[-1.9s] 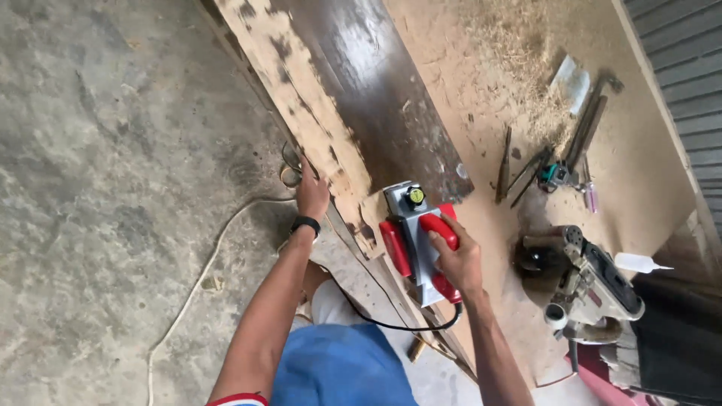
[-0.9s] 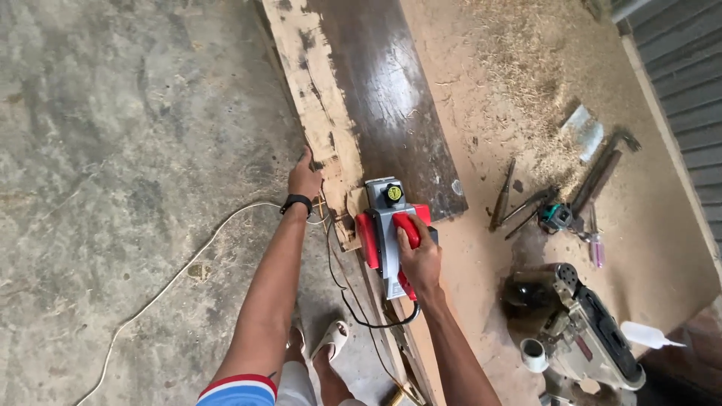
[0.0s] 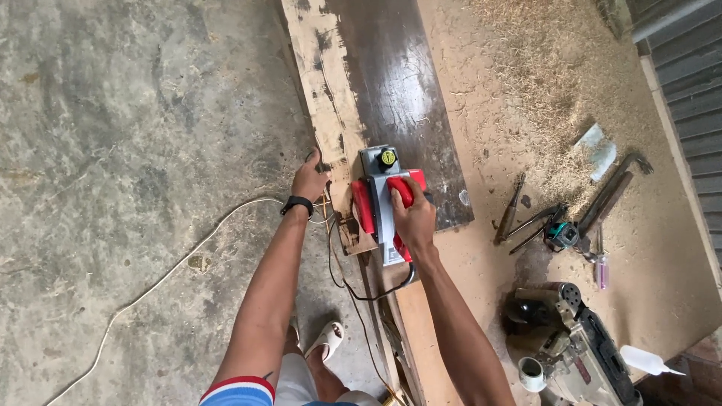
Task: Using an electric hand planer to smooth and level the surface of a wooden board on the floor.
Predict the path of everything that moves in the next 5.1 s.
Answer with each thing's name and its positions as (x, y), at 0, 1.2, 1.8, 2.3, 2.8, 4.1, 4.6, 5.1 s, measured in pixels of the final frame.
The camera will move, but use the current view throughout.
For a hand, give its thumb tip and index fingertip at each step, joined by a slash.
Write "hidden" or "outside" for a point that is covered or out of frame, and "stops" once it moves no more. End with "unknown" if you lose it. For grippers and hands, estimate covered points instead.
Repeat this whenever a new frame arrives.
red and silver electric hand planer: (386, 203) (375, 145) (362, 110) (359, 83) (346, 54) outside outside outside
left hand: (333, 176)/(317, 150) (327, 174)/(315, 152) (330, 178)/(316, 154) (348, 288)/(357, 274) (283, 172)/(262, 158) (279, 18)/outside (276, 14)/outside (274, 6)/outside
right hand: (391, 192)/(400, 179) (378, 127)/(386, 113) (371, 85)/(381, 74) (361, 59)/(369, 51) (345, 29)/(352, 19) outside outside outside

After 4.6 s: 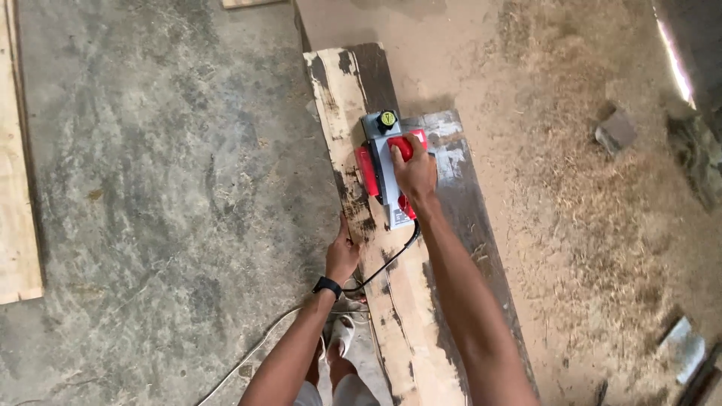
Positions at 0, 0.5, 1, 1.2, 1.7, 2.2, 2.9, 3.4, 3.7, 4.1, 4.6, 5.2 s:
red and silver electric hand planer: (390, 168) (385, 142) (378, 108) (373, 93) (365, 59) (361, 39) (382, 43) (479, 313) outside outside outside outside
left hand: (355, 245)/(340, 214) (354, 242)/(339, 212) (346, 183)/(326, 163) (344, 183)/(326, 163) (340, 186)/(326, 159) (342, 182)/(326, 157) (339, 179)/(322, 152) (383, 312)/(364, 302) outside/(382, 377) outside/(382, 381) (400, 399)/(380, 374) (396, 398)/(375, 374)
right hand: (393, 148)/(400, 135) (385, 120)/(392, 108) (380, 90)/(388, 77) (375, 75)/(383, 61) (368, 40)/(376, 26) (366, 16)/(374, 4) (396, 9)/(414, 6) (503, 304)/(519, 287) outside outside outside outside

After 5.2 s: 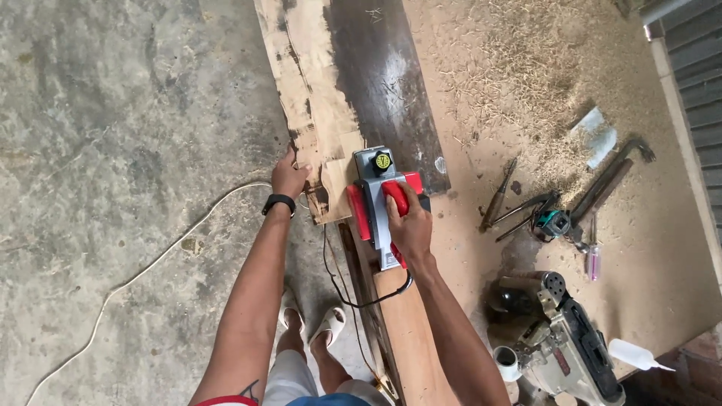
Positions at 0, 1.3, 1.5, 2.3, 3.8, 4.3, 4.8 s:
red and silver electric hand planer: (382, 209) (373, 162) (371, 153) (359, 118) (335, 53) (332, 30) outside
left hand: (308, 165)/(289, 146) (311, 168)/(295, 144) (313, 168)/(297, 146) (311, 167)/(295, 150) (315, 253)/(319, 253) (253, 84)/(241, 49) (269, 37)/(254, 23)
right hand: (387, 201)/(397, 184) (376, 147)/(385, 134) (373, 136)/(382, 122) (363, 97)/(372, 82) (339, 24)/(349, 14) (336, 6)/outside outside

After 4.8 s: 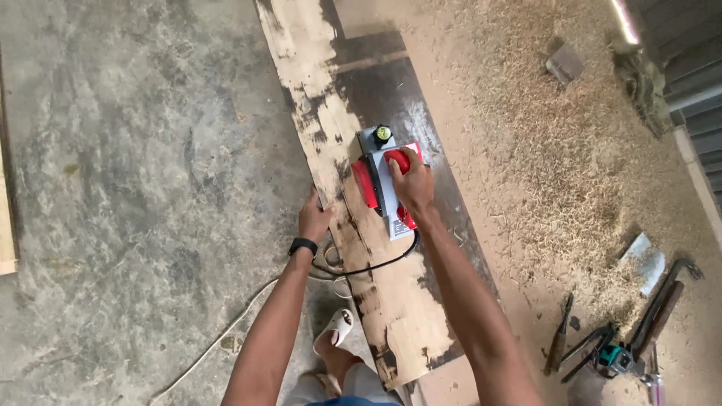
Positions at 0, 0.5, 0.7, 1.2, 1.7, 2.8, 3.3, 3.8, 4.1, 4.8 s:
red and silver electric hand planer: (387, 182) (382, 155) (376, 143) (370, 106) (352, 75) (335, 21) outside outside outside (494, 356)
left hand: (330, 206)/(313, 189) (330, 205)/(313, 188) (332, 208)/(311, 187) (307, 139)/(289, 122) (305, 138)/(289, 120) (301, 132)/(286, 112) (298, 137)/(285, 113) (300, 141)/(286, 115) (297, 136)/(285, 119) (370, 323)/(360, 312)
right hand: (391, 163)/(397, 149) (383, 136)/(389, 123) (377, 124)/(384, 111) (372, 93)/(377, 80) (355, 59)/(360, 46) (337, 1)/outside outside outside outside (521, 353)/(537, 333)

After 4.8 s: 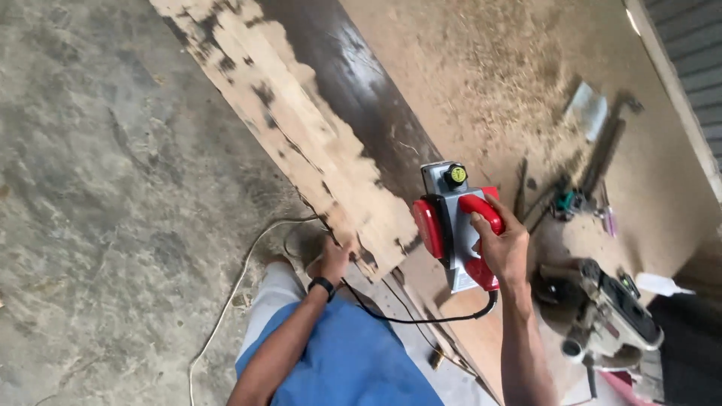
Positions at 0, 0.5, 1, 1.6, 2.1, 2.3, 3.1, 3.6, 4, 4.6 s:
red and silver electric hand planer: (453, 228) (445, 277) (446, 276) (441, 267) (434, 257) (430, 251) (408, 217) (396, 199) (381, 184) (370, 162)
left hand: (350, 241)/(339, 234) (343, 237)/(312, 222) (344, 237)/(313, 222) (343, 236)/(313, 224) (342, 236)/(313, 223) (342, 237)/(312, 223) (341, 236)/(314, 218) (341, 238)/(313, 220) (331, 233)/(309, 218) (286, 182)/(265, 170)
right hand: (475, 217)/(486, 196) (454, 270)/(461, 248) (448, 272)/(450, 253) (446, 260)/(446, 242) (437, 252)/(437, 234) (434, 243)/(434, 226) (408, 205)/(409, 189) (394, 185)/(395, 169) (380, 168)/(380, 152) (372, 146)/(371, 131)

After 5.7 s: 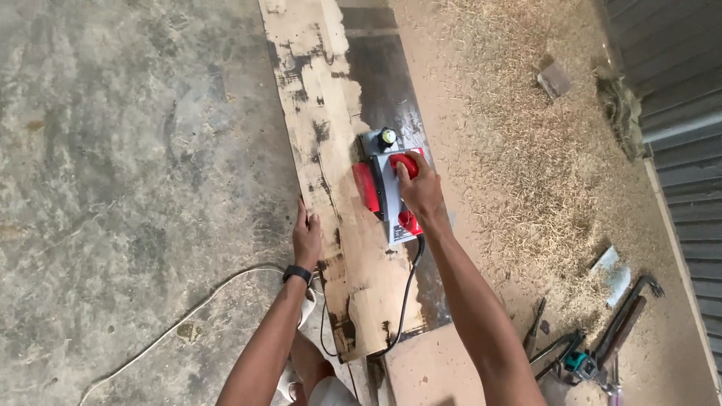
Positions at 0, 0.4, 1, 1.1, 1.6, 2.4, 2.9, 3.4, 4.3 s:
red and silver electric hand planer: (389, 185) (380, 160) (379, 122) (380, 114) (372, 84) (362, 40) (356, 10) outside (378, 69)
left hand: (315, 215)/(298, 197) (318, 212)/(301, 192) (282, 84)/(270, 73) (289, 85)/(272, 69) (290, 74)/(274, 58) (293, 58)/(271, 45) (288, 66)/(272, 55) (287, 71)/(271, 59) (288, 81)/(270, 68)
right hand: (397, 166)/(402, 152) (389, 142)/(394, 127) (389, 106)/(393, 92) (388, 99)/(394, 86) (378, 69)/(385, 56) (368, 25)/(373, 13) outside outside (332, 98)/(336, 72)

